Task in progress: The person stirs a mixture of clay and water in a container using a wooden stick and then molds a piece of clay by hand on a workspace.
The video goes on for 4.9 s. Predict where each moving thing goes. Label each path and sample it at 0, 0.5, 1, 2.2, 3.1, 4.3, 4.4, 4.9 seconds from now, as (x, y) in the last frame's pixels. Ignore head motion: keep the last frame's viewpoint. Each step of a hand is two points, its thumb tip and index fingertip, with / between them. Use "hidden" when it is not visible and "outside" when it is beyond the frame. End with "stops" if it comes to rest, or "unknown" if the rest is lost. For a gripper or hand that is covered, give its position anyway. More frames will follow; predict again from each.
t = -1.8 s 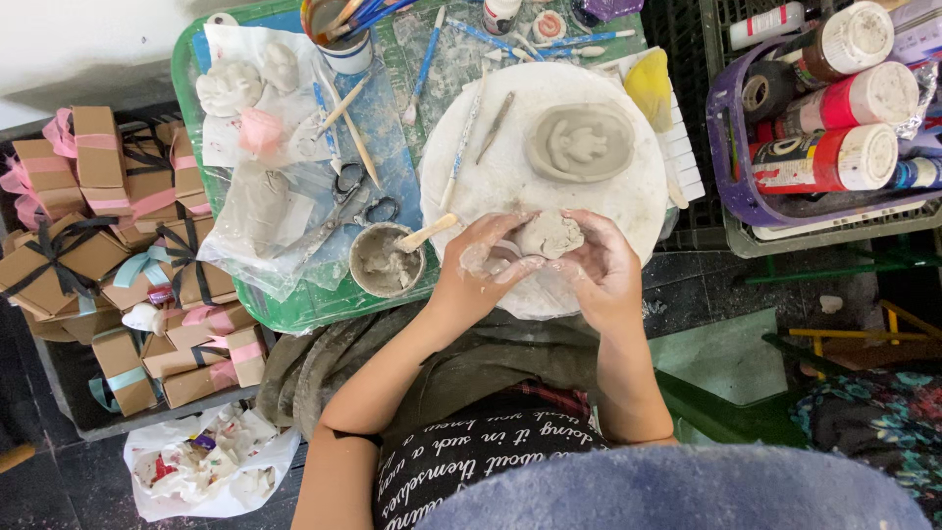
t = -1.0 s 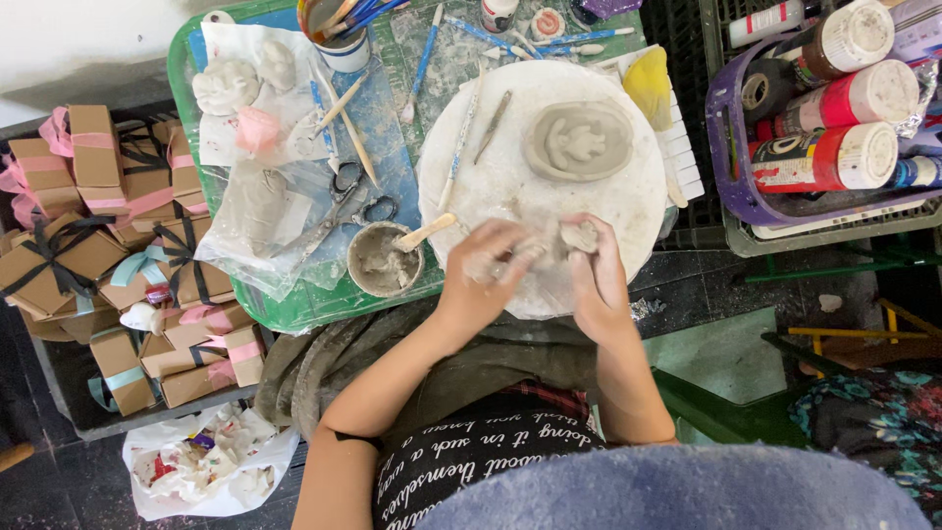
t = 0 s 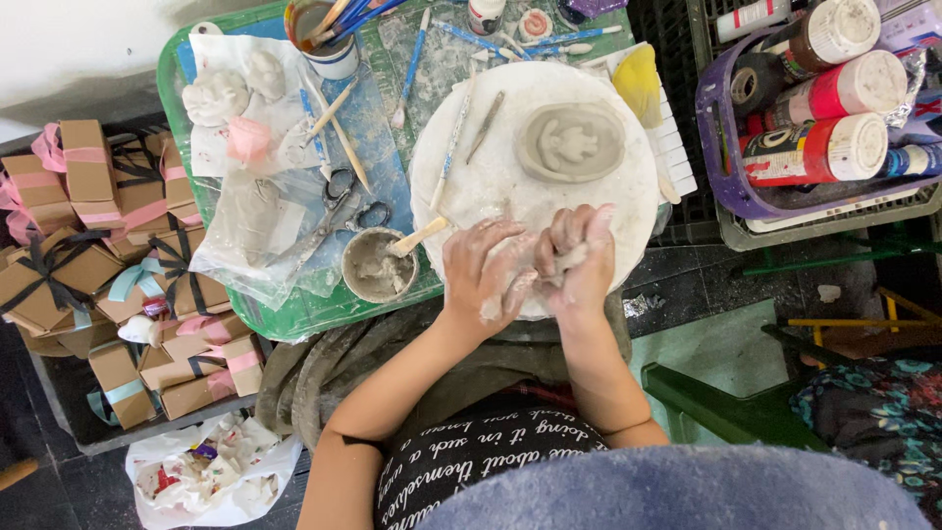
small lump of grey clay: (565, 261) (547, 234) (539, 240) (541, 236) (520, 252) (515, 235) (511, 232) (508, 227)
left hand: (539, 267)/(528, 235) (513, 265)/(509, 231) (506, 269)/(505, 235) (524, 274)/(550, 241) (529, 273)/(519, 234) (502, 259)/(505, 216) (503, 256)/(502, 217) (482, 245)/(489, 215)
right hand: (613, 209)/(577, 241) (601, 227)/(575, 222) (539, 250)/(545, 220) (570, 235)/(551, 199) (573, 197)/(536, 204) (526, 247)/(511, 210) (527, 242)/(512, 210) (530, 243)/(523, 201)

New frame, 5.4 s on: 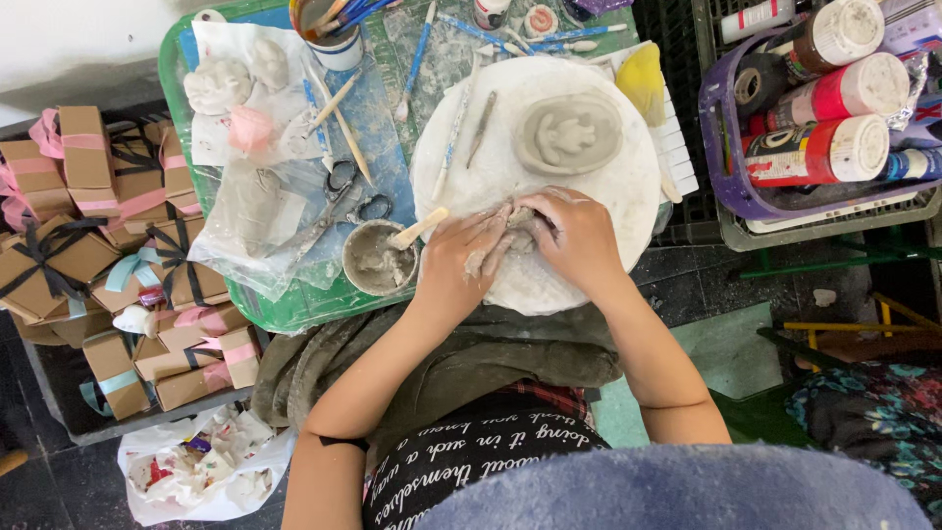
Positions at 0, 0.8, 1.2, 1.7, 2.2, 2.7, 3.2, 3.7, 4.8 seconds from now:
small lump of grey clay: (518, 228) (524, 235) (522, 239) (529, 236) (536, 227) (522, 233) (513, 236) (521, 236) (592, 250)
left hand: (498, 246)/(508, 213) (505, 257)/(504, 228) (503, 257)/(505, 239) (507, 267)/(505, 220) (476, 242)/(472, 208) (487, 245)/(488, 210) (508, 252)/(503, 229) (500, 240)/(502, 206) (546, 278)/(540, 211)
right hand: (527, 222)/(519, 203) (525, 253)/(519, 220) (538, 240)/(531, 223) (561, 241)/(581, 196) (480, 282)/(476, 204) (579, 252)/(570, 215) (536, 237)/(529, 212) (520, 259)/(534, 201) (626, 199)/(608, 240)

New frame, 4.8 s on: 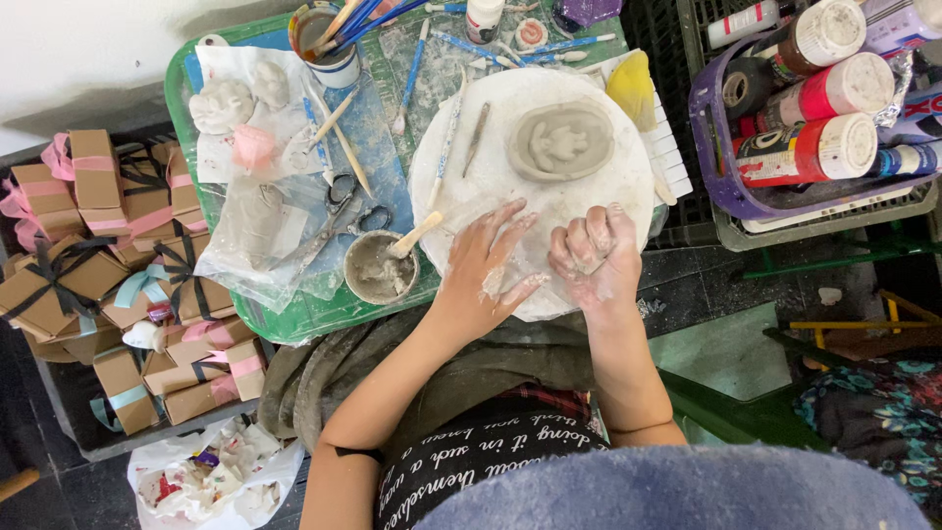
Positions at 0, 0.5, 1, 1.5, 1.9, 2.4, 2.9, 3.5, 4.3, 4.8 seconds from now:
small lump of grey clay: (587, 252) (575, 221) (538, 240) (520, 275) (526, 273) (589, 244) (577, 251) (536, 224) (505, 232) (472, 204)
cup of clay slip: (381, 268) (381, 268) (381, 268) (381, 268) (381, 268) (381, 268) (381, 268) (385, 272) (354, 275) (403, 255)
flat wooden stirring stick: (417, 233) (417, 233) (417, 233) (417, 233) (417, 233) (417, 233) (417, 233) (417, 233) (378, 232) (453, 252)
left hand: (542, 280)/(534, 215) (434, 215)/(494, 191) (454, 254)/(540, 184) (539, 275)/(544, 237) (535, 260)/(539, 232) (421, 255)/(534, 181) (367, 316)/(433, 264) (419, 294)/(323, 250) (383, 321)/(329, 239) (384, 310)/(410, 207)
right hand: (620, 201)/(602, 242) (586, 233)/(588, 187) (533, 260)/(555, 213) (530, 285)/(530, 265) (526, 281)/(536, 247) (639, 233)/(601, 192) (592, 234)/(583, 229) (543, 243)/(549, 183) (499, 260)/(515, 192) (473, 237)/(501, 186)

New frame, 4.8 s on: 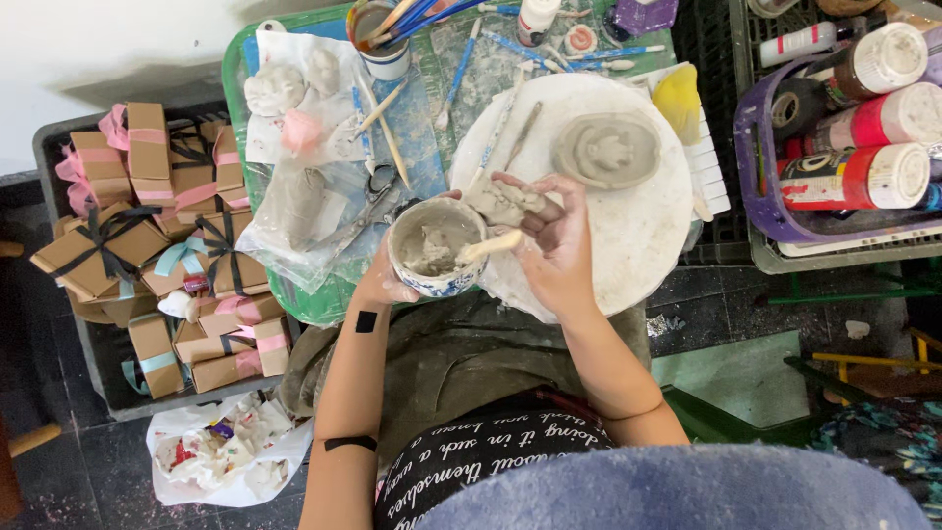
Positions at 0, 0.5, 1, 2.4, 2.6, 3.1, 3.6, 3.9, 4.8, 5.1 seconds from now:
small lump of grey clay: (511, 202) (552, 249) (556, 251) (588, 261) (600, 247) (582, 255) (608, 249) (599, 236) (569, 234) (569, 234)
cup of clay slip: (437, 246) (473, 234) (486, 232) (420, 238) (413, 242) (413, 241) (408, 239) (409, 238) (429, 251) (438, 257)
flat wooden stirring stick: (490, 246) (547, 231) (556, 237) (477, 247) (466, 251) (465, 251) (454, 248) (455, 247) (492, 260) (500, 253)
left hand: (416, 296)/(448, 200) (475, 289)/(466, 191) (512, 273)/(448, 198) (459, 265)/(376, 220) (451, 268)/(370, 225) (453, 268)/(371, 224) (446, 267)/(365, 223) (448, 268)/(366, 223) (470, 267)/(380, 237) (478, 272)/(397, 223)
right hand: (509, 234)/(542, 187) (537, 256)/(581, 234) (537, 261)/(581, 235) (581, 244)/(586, 237) (588, 239)/(603, 219) (551, 265)/(579, 229) (589, 245)/(603, 225) (600, 246)/(608, 222) (504, 280)/(509, 229) (503, 269)/(495, 251)

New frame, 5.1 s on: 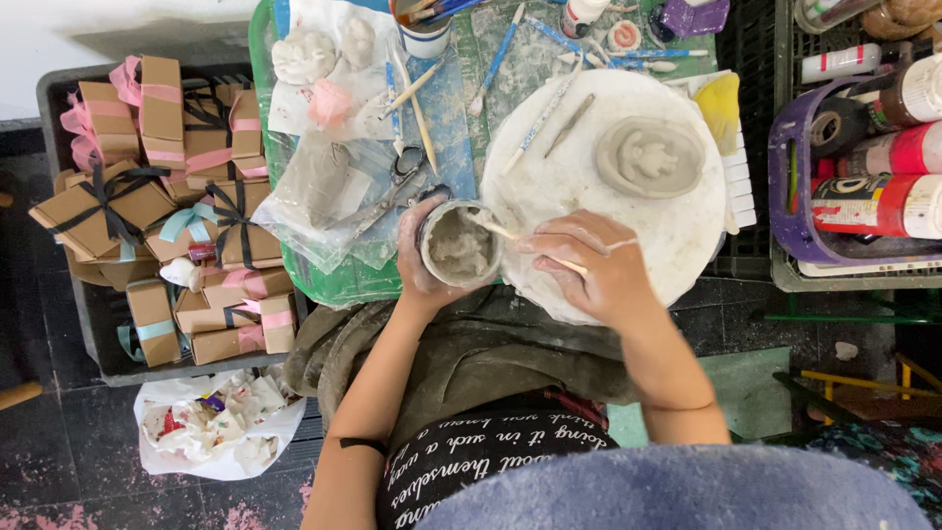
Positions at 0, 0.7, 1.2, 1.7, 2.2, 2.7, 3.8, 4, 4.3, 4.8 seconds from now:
cup of clay slip: (459, 244) (459, 244) (456, 238) (456, 242) (456, 240) (461, 252) (470, 263) (467, 258) (456, 255) (464, 263)
flat wooden stirring stick: (530, 246) (526, 253) (537, 247) (535, 235) (530, 259) (542, 261) (595, 247) (614, 245) (529, 249) (545, 235)
left hand: (499, 263)/(423, 207) (488, 265)/(420, 223) (495, 258)/(414, 213) (497, 259)/(412, 211) (496, 263)/(418, 210) (496, 282)/(431, 210) (497, 298)/(448, 220) (494, 296)/(448, 213) (480, 299)/(426, 219) (495, 300)/(423, 229)
right hand: (530, 262)/(525, 244) (532, 247)/(521, 251) (555, 235)/(533, 244) (552, 226)/(540, 230) (539, 256)/(529, 254) (562, 276)/(555, 266) (633, 232)/(619, 236) (652, 240)/(639, 235) (564, 262)/(561, 255) (573, 233)/(565, 216)

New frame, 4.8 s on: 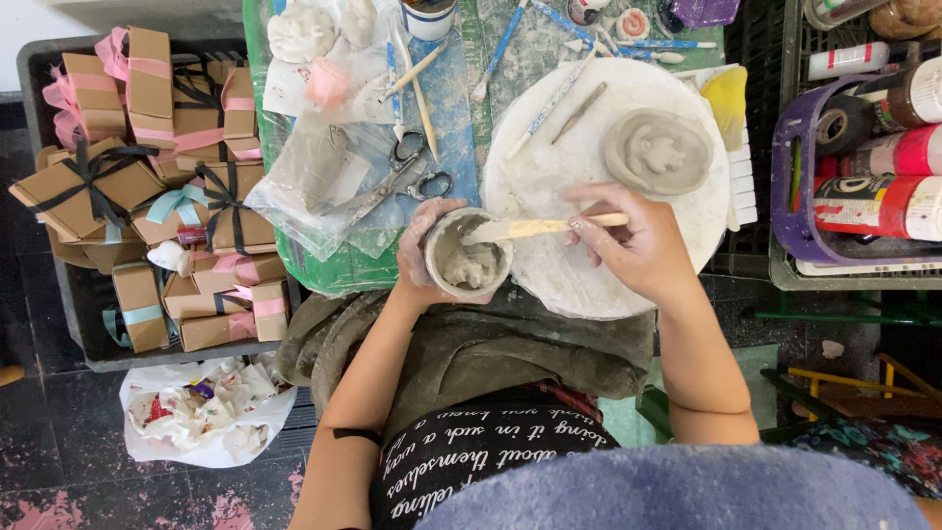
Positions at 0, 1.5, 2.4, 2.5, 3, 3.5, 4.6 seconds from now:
cup of clay slip: (468, 253) (456, 236) (453, 234) (446, 232) (450, 245) (438, 222) (460, 230)
flat wooden stirring stick: (551, 227) (540, 253) (533, 249) (553, 248) (522, 197) (523, 247) (521, 232)
left hand: (497, 292)/(429, 217) (489, 277)/(413, 192) (485, 277)/(416, 192) (483, 273)/(406, 190) (477, 285)/(410, 197) (473, 265)/(390, 185) (494, 252)/(423, 193)
right hand: (579, 226)/(572, 208) (577, 253)/(578, 232) (592, 266)/(572, 250) (612, 256)/(592, 245) (584, 206)/(550, 191) (578, 247)/(555, 237) (580, 254)/(548, 227)

